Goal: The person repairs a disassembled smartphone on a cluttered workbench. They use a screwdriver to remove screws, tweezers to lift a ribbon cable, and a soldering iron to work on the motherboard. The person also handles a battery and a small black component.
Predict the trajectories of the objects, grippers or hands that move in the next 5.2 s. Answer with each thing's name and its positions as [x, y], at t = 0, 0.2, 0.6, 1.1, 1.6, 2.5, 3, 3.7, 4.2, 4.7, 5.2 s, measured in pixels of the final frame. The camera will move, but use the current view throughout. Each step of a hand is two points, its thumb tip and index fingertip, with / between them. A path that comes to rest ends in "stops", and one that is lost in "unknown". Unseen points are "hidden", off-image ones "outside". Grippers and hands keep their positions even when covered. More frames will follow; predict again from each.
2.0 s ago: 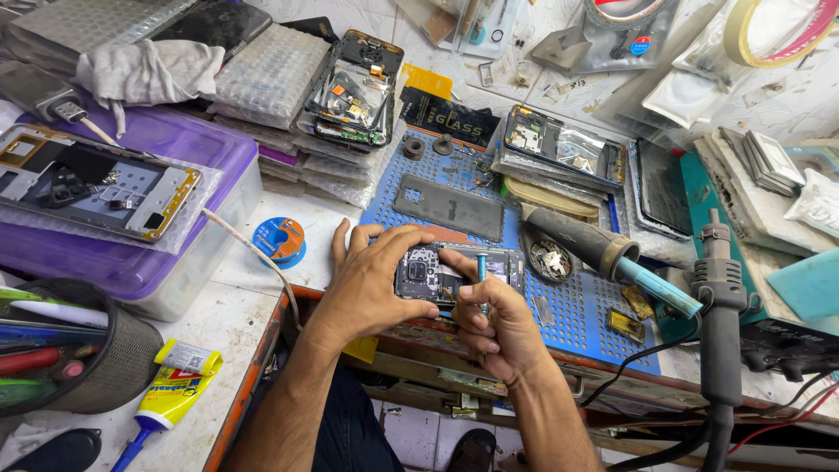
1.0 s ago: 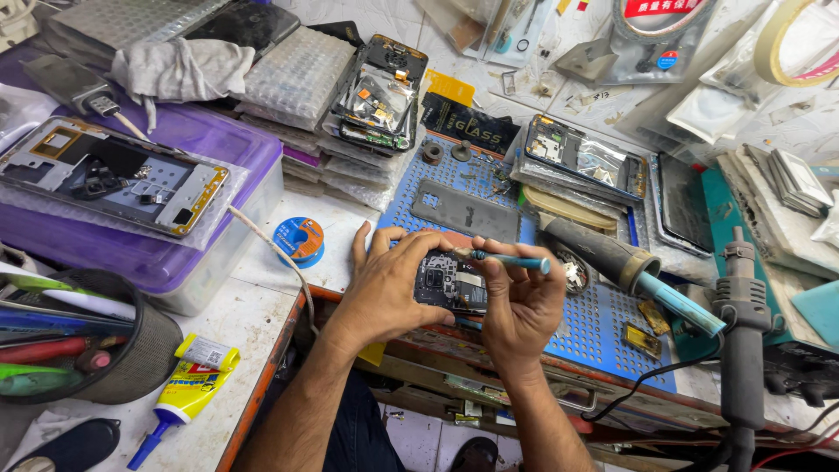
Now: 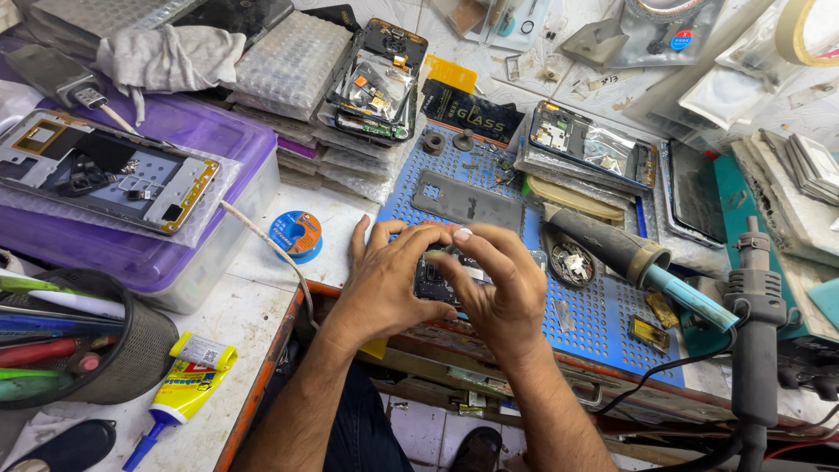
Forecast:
blue precision screwdriver: [458, 240] [453, 241] [464, 251] [473, 254] [467, 248] [463, 232] [474, 239] [500, 234] [495, 244] [517, 248] [517, 248]
left hand: [450, 320]/[448, 239] [451, 321]/[448, 237] [451, 323]/[450, 237] [449, 324]/[445, 241] [451, 323]/[448, 237] [453, 324]/[438, 212] [453, 322]/[441, 213] [454, 325]/[442, 215] [443, 276]/[432, 254] [399, 242]/[402, 229] [397, 243]/[401, 230]
right hand: [436, 264]/[467, 239] [440, 252]/[466, 230] [450, 257]/[482, 241] [448, 262]/[492, 246] [457, 259]/[488, 237] [453, 243]/[483, 207] [449, 253]/[500, 224] [504, 241]/[552, 209] [501, 251]/[545, 226] [516, 256]/[569, 239] [515, 258]/[570, 240]

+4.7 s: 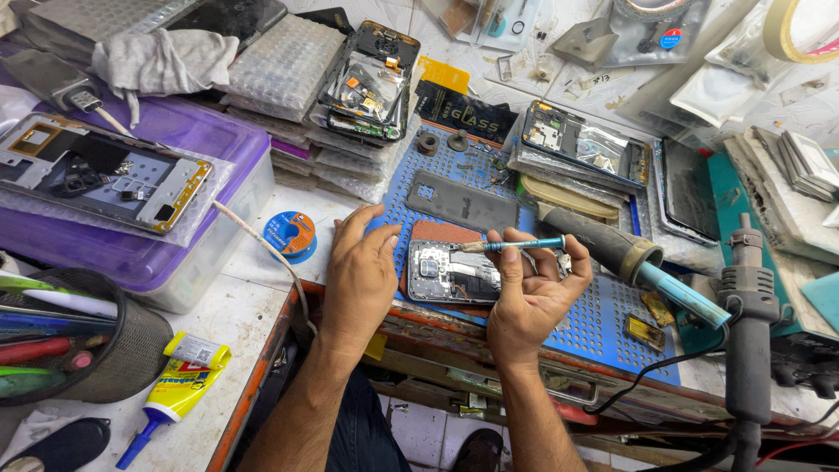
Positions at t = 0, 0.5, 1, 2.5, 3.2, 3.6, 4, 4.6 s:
blue precision screwdriver: [511, 245] [511, 245] [508, 245] [515, 247] [507, 275] [502, 268] [502, 271] [488, 254]
left hand: [393, 240]/[397, 227] [391, 241]/[396, 228] [433, 298]/[428, 258] [448, 334]/[450, 230] [452, 320]/[430, 219] [450, 321]/[429, 220] [449, 320]/[436, 240] [449, 320]/[440, 239]
right hand: [509, 253]/[563, 235] [509, 255]/[564, 236] [508, 253]/[564, 228] [516, 256]/[567, 232] [517, 227]/[462, 261] [506, 226]/[457, 261] [507, 231]/[459, 257] [456, 250]/[461, 277]

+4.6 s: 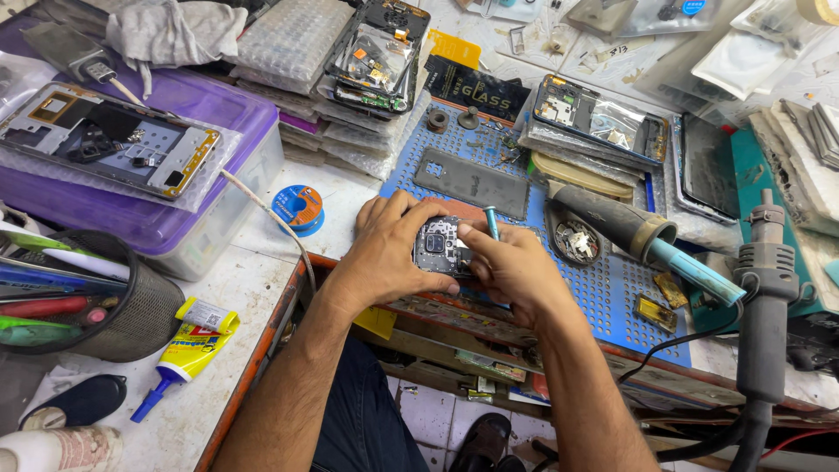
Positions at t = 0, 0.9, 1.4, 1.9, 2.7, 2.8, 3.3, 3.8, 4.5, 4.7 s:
blue precision screwdriver: [494, 229] [490, 210] [485, 210] [483, 234] [474, 238] [474, 240] [465, 255] [464, 254] [471, 242] [470, 245]
left hand: [453, 294]/[446, 214] [452, 293]/[434, 211] [453, 293]/[434, 214] [448, 300]/[436, 208] [446, 297]/[437, 212] [446, 296]/[442, 210] [444, 285]/[429, 215] [446, 291]/[422, 243] stops
right hand: [462, 224]/[467, 253] [453, 222]/[457, 235] [450, 221]/[460, 243] [454, 284]/[458, 229] [461, 275]/[457, 233] [461, 275]/[452, 233] [456, 274]/[441, 248] [456, 267]/[437, 244] [455, 268]/[454, 208] [457, 263]/[451, 207]

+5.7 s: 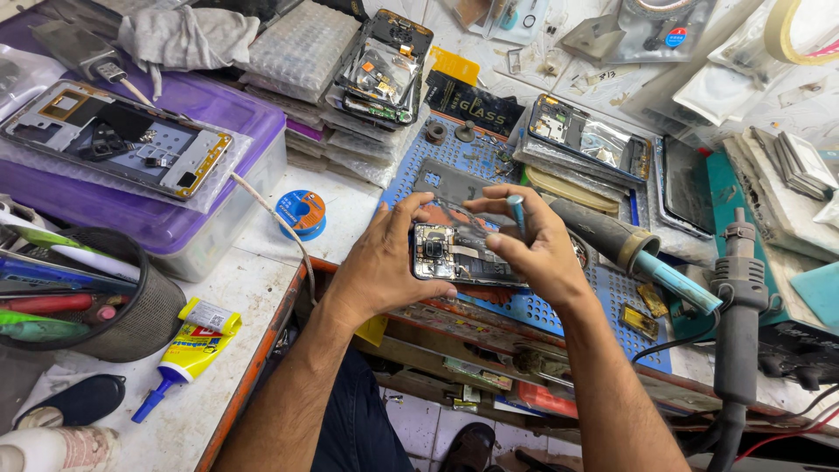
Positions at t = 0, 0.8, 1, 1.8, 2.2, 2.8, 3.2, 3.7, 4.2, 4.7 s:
opened smartphone with exposed battery: [469, 257] [434, 233] [434, 233] [464, 259] [459, 261] [474, 263] [474, 264] [474, 257] [472, 261] [479, 308]
blue precision screwdriver: [519, 218] [431, 200] [382, 205] [478, 241] [463, 232] [458, 226] [458, 228] [545, 213] [526, 241] [566, 325]
black plastic motherboard cover: [448, 216] [391, 208] [358, 216] stops
left hand: [452, 298]/[427, 195] [331, 265]/[290, 191] [355, 282]/[303, 202] [458, 294]/[432, 198] [454, 290]/[432, 197] [456, 292]/[433, 198] [456, 294]/[434, 199] [459, 295]/[433, 197] [450, 307]/[438, 206] [445, 304]/[443, 191]
right hand: [489, 239]/[490, 193] [401, 238]/[426, 199] [358, 241]/[386, 196] [464, 265]/[464, 248] [460, 262]/[463, 255] [457, 266]/[462, 258] [460, 266]/[467, 260] [507, 232]/[514, 229] [501, 252]/[502, 227] [523, 322]/[501, 303]

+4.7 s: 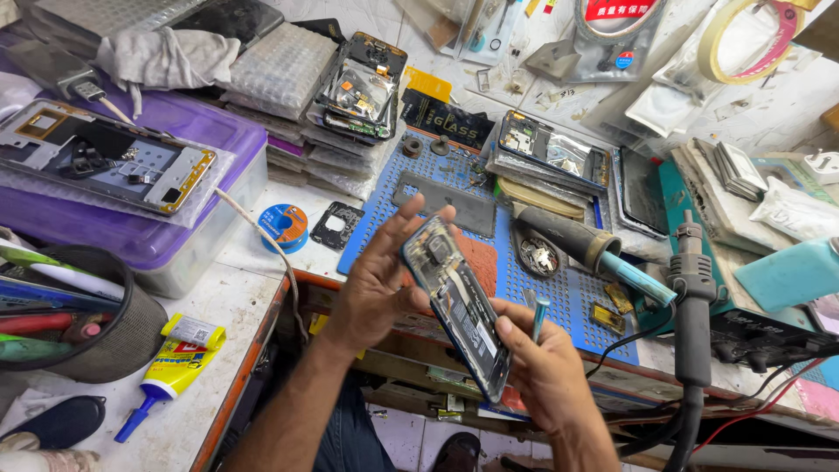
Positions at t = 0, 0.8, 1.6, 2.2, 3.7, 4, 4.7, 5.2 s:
opened smartphone with exposed battery: [459, 308] [449, 387] [448, 388] [444, 393] [452, 410] [454, 415] [444, 398] [440, 397]
blue precision screwdriver: [539, 321] [553, 424] [511, 405] [497, 446] [487, 400] [483, 383] [499, 378] [502, 138]
left hand: [427, 303]/[421, 199] [393, 338]/[479, 337] [400, 346]/[475, 349] [393, 351]/[472, 347] [415, 369]/[466, 381] [420, 370]/[474, 394] [399, 348]/[469, 366] [397, 344]/[466, 340]
right hand: [500, 320]/[479, 304] [508, 411]/[508, 395] [468, 396]/[473, 354] [441, 431]/[449, 399] [468, 407]/[461, 372] [464, 397]/[465, 375] [473, 392]/[482, 373] [482, 153]/[500, 147]

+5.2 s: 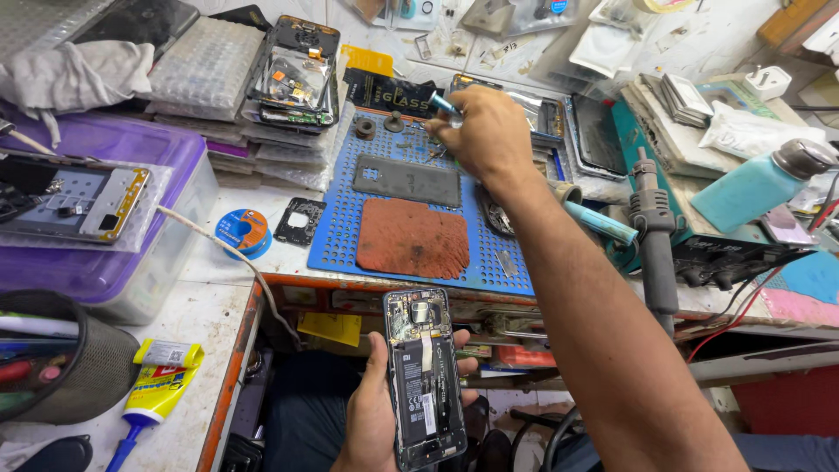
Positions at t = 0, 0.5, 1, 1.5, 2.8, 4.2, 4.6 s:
opened smartphone with exposed battery: [425, 378] [430, 371] [317, 377] [348, 377] [431, 400] [423, 395] [416, 391]
blue precision screwdriver: [446, 106] [419, 100] [360, 180] [468, 355] [503, 379] [515, 399] [533, 395]
left hand: [371, 335]/[441, 318] [367, 331]/[444, 317] [249, 345]/[332, 314] [276, 341]/[357, 315] [381, 361]/[456, 368] [370, 356]/[455, 353] [408, 371]/[440, 346]
right hand: [428, 126]/[446, 116] [420, 122]/[423, 109] [335, 198]/[343, 181] [427, 358]/[427, 341] [464, 393]/[475, 365] [466, 404]/[476, 358] [477, 387]/[482, 357]

